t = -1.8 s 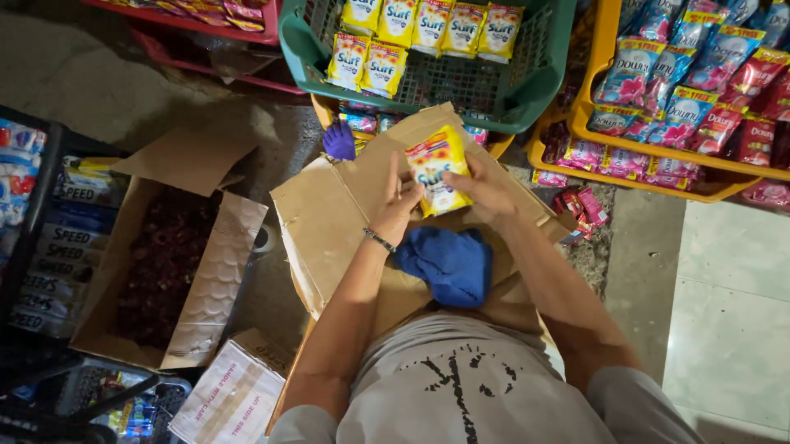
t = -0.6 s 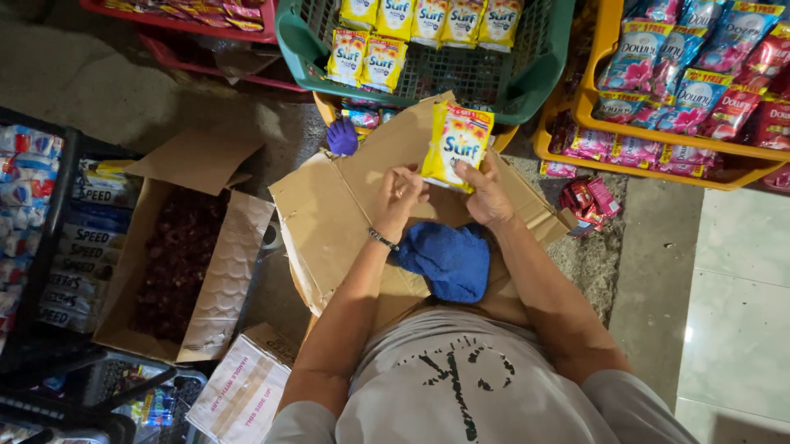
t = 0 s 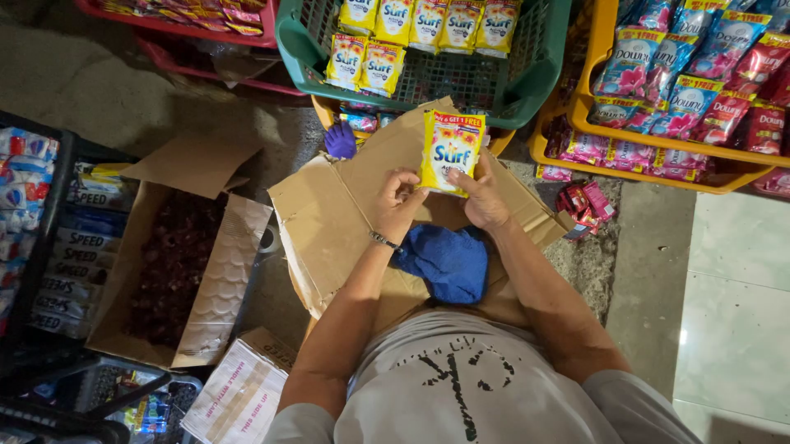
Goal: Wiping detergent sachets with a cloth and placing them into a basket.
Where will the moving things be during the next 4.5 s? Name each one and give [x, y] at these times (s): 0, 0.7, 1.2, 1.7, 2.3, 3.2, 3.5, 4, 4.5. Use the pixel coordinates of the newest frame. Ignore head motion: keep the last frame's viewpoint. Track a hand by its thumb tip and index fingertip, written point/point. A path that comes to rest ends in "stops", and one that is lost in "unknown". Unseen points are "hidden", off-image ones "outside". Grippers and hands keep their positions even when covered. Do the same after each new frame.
yellow Surf detergent sachet bundle: [452, 153] [432, 163] [436, 161] [443, 163] [434, 66] [425, 67] [419, 67] [417, 66] [414, 77]
left hand: [426, 191]/[416, 182] [423, 183]/[418, 163] [433, 192]/[419, 159] [439, 187]/[426, 161] [433, 189]/[432, 173] [414, 83]/[408, 91] [410, 84]/[402, 85] [406, 90]/[403, 82] [404, 95]/[400, 93]
right hand: [451, 173]/[462, 142] [441, 189]/[449, 151] [449, 184]/[446, 156] [451, 172]/[448, 162] [435, 71]/[439, 70] [422, 70]/[432, 69] [417, 69]/[422, 70] [416, 85]/[427, 73] [413, 98]/[427, 94]

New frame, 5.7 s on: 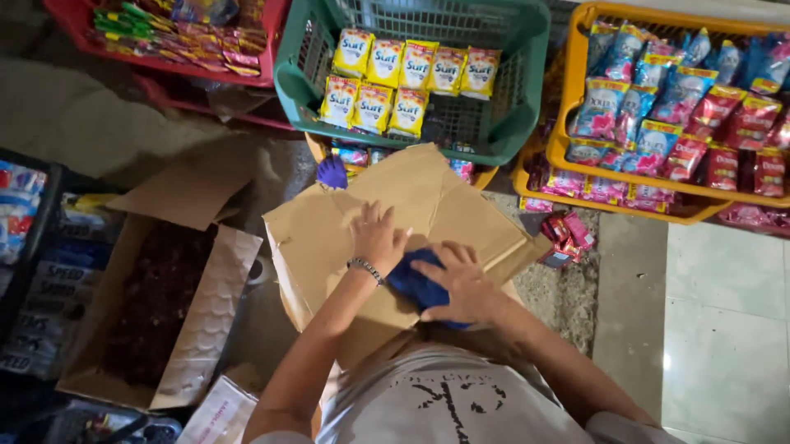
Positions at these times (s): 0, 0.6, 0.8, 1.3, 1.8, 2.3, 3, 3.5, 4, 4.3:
yellow Surf detergent sachet bundle: hidden hidden hidden hidden hidden hidden hidden hidden [485, 232] [570, 170]
blue cloth: [422, 281] [419, 270] [417, 271] [398, 279] [403, 294] [386, 332] [381, 322] [383, 320] [424, 272] [435, 270]
flattened brown cardboard sheet: [395, 241] [401, 242] [392, 234] [356, 248] [371, 251] [351, 276] [340, 275] [346, 276] [391, 239] [389, 235]
left hand: [407, 232]/[388, 210] [413, 242]/[403, 216] [424, 264]/[421, 222] [377, 288]/[383, 259] [383, 301]/[387, 269] [358, 335]/[355, 325] [356, 314]/[349, 321] [354, 322]/[352, 317] [397, 291]/[403, 253] [407, 289]/[419, 255]
right hand: [427, 323]/[414, 269] [417, 290]/[432, 236] [415, 285]/[423, 236] [468, 240]/[459, 218] [465, 240]/[466, 237] [417, 225]/[412, 211] [418, 205]/[422, 188] [413, 226]/[418, 214] [492, 234]/[494, 223] [581, 179]/[587, 159]

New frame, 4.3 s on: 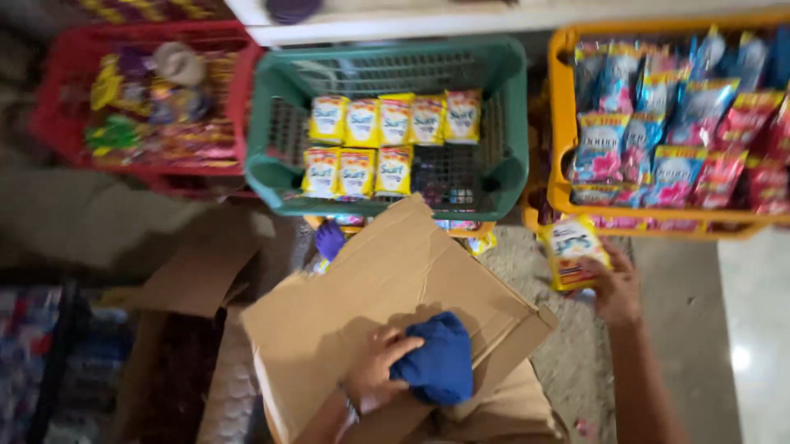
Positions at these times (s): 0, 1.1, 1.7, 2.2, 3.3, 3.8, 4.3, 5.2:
yellow Surf detergent sachet bundle: [574, 253] [474, 359] [428, 302] [427, 310] [428, 321] [413, 316] [356, 307] [413, 344]
blue cloth: [436, 358] [428, 404] [428, 404] [428, 404] [428, 404] [428, 404] [396, 391] [402, 346]
left hand: [408, 377]/[420, 341] [409, 371]/[426, 338] [399, 294]/[415, 283] [393, 289]/[404, 291] [416, 320]/[432, 312] [404, 321]/[419, 305] [331, 308]/[361, 284] [397, 391]/[409, 321]
right hand: [585, 263]/[591, 243] [488, 374]/[497, 339] [458, 298]/[448, 286] [449, 304]/[443, 285] [441, 303]/[434, 284] [438, 303]/[449, 278] [408, 406]/[401, 379] [409, 358]/[401, 337]

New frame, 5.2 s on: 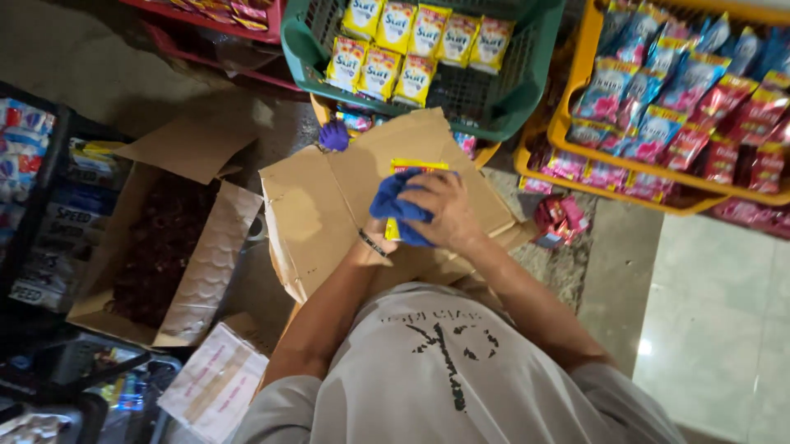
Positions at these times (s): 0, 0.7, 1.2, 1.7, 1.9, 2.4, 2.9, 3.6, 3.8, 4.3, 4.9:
yellow Surf detergent sachet bundle: [415, 197] [418, 197] [420, 215] [405, 196] [414, 194] [448, 200] [411, 200] [408, 207] [403, 208] [407, 211] [386, 201]
blue cloth: [402, 205] [394, 219] [424, 169] [460, 206] [475, 194] [470, 229] [410, 230] [463, 159] [426, 189] [425, 175] [411, 238]
left hand: [397, 239]/[412, 177] [392, 190]/[415, 177] [403, 206]/[423, 192] [389, 195]/[412, 182] [391, 192]/[418, 177] [428, 199]/[419, 166] [392, 200]/[428, 200] [381, 196]/[422, 189] [376, 193]/[409, 185] [377, 199]/[410, 193] [352, 192]/[393, 182]
right hand: [408, 221]/[401, 198] [396, 241]/[382, 218] [418, 177]/[424, 154] [454, 206]/[465, 187] [480, 187]/[473, 178] [478, 204]/[453, 191] [409, 240]/[413, 212] [455, 162]/[467, 143] [427, 203]/[430, 179] [419, 178]/[424, 158] [408, 245]/[409, 224]

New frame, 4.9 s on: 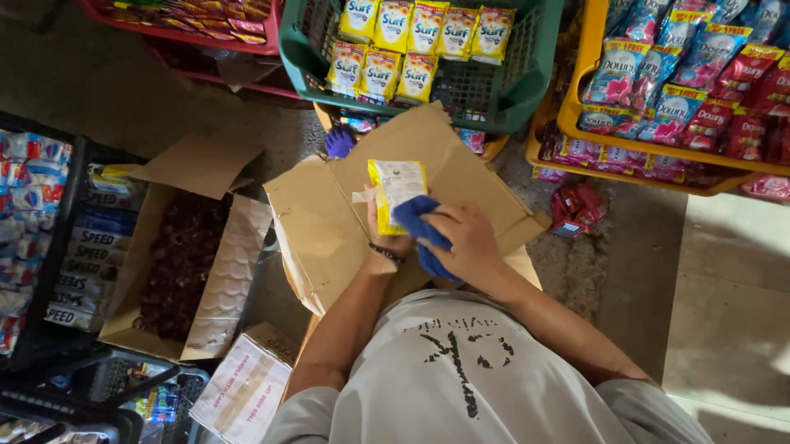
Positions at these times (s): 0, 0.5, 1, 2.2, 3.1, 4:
yellow Surf detergent sachet bundle: [399, 195] [411, 199] [416, 201] [411, 191] [431, 195] [427, 202]
blue cloth: [427, 232] [439, 180] [487, 131] [414, 211] [459, 193] [499, 163]
left hand: [364, 188]/[405, 174] [382, 190]/[412, 178] [378, 185]/[430, 180] [384, 195]/[419, 185] [409, 190]/[430, 180] [415, 191]/[433, 188]
right hand: [424, 239]/[424, 217] [431, 165]/[440, 146] [498, 126]/[515, 101] [408, 232]/[404, 209] [454, 184]/[454, 171] [523, 150]/[497, 133]

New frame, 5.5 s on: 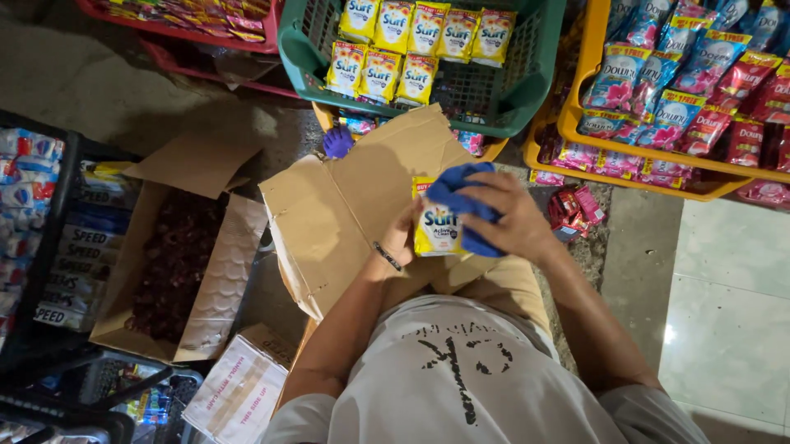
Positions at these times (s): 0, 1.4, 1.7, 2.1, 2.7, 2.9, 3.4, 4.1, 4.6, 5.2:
yellow Surf detergent sachet bundle: [438, 218] [420, 204] [432, 207] [423, 207] [425, 207] [427, 209] [426, 223] [397, 203] [388, 213] [406, 208]
blue cloth: [467, 203] [440, 205] [461, 217] [450, 223] [460, 214] [475, 202] [420, 181] [477, 236] [475, 259] [475, 259]
left hand: [420, 203]/[443, 199] [419, 209]/[423, 189] [410, 194]/[435, 188] [397, 188]/[433, 181] [407, 185]/[448, 186] [398, 184]/[447, 186] [413, 196]/[434, 187] [351, 188]/[414, 170] [343, 193]/[405, 173] [359, 184]/[422, 164]
right hand: [462, 220]/[460, 195] [434, 223]/[431, 199] [454, 219]/[458, 196] [444, 222]/[446, 202] [456, 207]/[459, 192] [468, 199]/[468, 185] [428, 202]/[418, 185] [468, 252]/[463, 231] [486, 202]/[499, 185] [496, 204]/[505, 182]

